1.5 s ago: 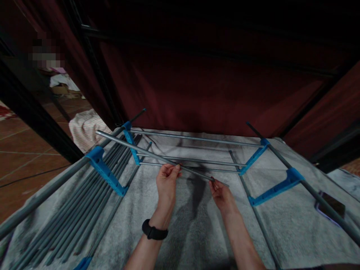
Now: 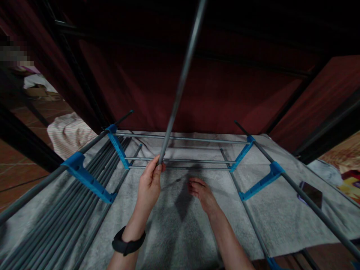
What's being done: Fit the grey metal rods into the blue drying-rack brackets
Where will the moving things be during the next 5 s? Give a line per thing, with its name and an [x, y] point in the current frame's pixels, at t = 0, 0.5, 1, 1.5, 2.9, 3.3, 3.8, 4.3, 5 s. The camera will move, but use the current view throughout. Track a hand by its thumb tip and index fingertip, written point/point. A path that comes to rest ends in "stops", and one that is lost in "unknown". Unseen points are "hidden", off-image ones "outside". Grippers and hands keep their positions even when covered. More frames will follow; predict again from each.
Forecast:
grey metal rod: [175, 109] [183, 163] [171, 178] [174, 178] [173, 178] [172, 180] [179, 176] [185, 173] [183, 175]
left hand: [161, 166]/[163, 156] [166, 175]/[165, 172] [166, 180]/[166, 180] [166, 181]/[164, 180] [167, 182]/[166, 180] [167, 182]/[168, 180] [161, 179]/[163, 176] [138, 173]/[132, 175] [141, 174]/[138, 174]
right hand: [191, 183]/[191, 181] [203, 177]/[202, 175] [214, 171]/[216, 170] [222, 168]/[226, 176] [219, 169]/[224, 178] [215, 171]/[219, 175] [212, 173]/[218, 177] stops

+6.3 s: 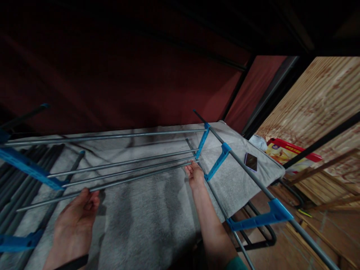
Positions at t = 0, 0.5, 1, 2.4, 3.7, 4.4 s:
grey metal rod: [130, 178] [131, 180] [130, 179] [134, 179] [92, 176] [150, 157]
left hand: [92, 190]/[86, 192] [92, 191]/[88, 193] [94, 194]/[86, 194] [122, 184]/[117, 184] [139, 175]/[141, 174] [124, 182]/[129, 171]
right hand: [192, 160]/[192, 162] [193, 161]/[194, 164] [192, 164]/[196, 165] [177, 168]/[181, 170] [155, 172]/[157, 172] [168, 169]/[167, 167]

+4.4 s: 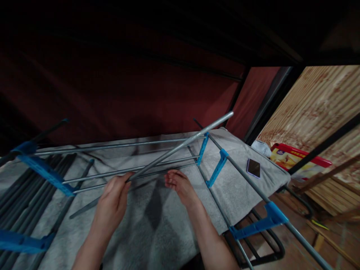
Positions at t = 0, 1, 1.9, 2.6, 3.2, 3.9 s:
grey metal rod: [153, 164] [141, 190] [142, 190] [142, 189] [139, 190] [146, 183]
left hand: [130, 186]/[134, 176] [130, 196]/[130, 195] [134, 196]/[135, 193] [132, 196]/[134, 193] [133, 194]/[135, 192] [131, 188]/[129, 188]
right hand: [170, 175]/[169, 173] [184, 169]/[187, 172] [191, 165]/[193, 169] [191, 165]/[193, 170] [184, 169]/[187, 171] [183, 172]/[186, 174]

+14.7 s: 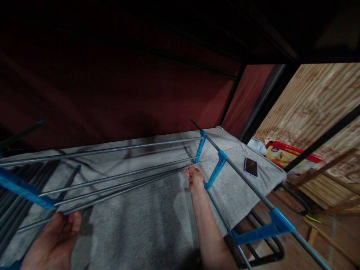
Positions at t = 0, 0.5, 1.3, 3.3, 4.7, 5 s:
right hand: [189, 164]/[193, 168] [189, 168]/[194, 171] [183, 176]/[188, 179] [193, 164]/[197, 168] [180, 168]/[184, 173] [181, 167]/[185, 174]

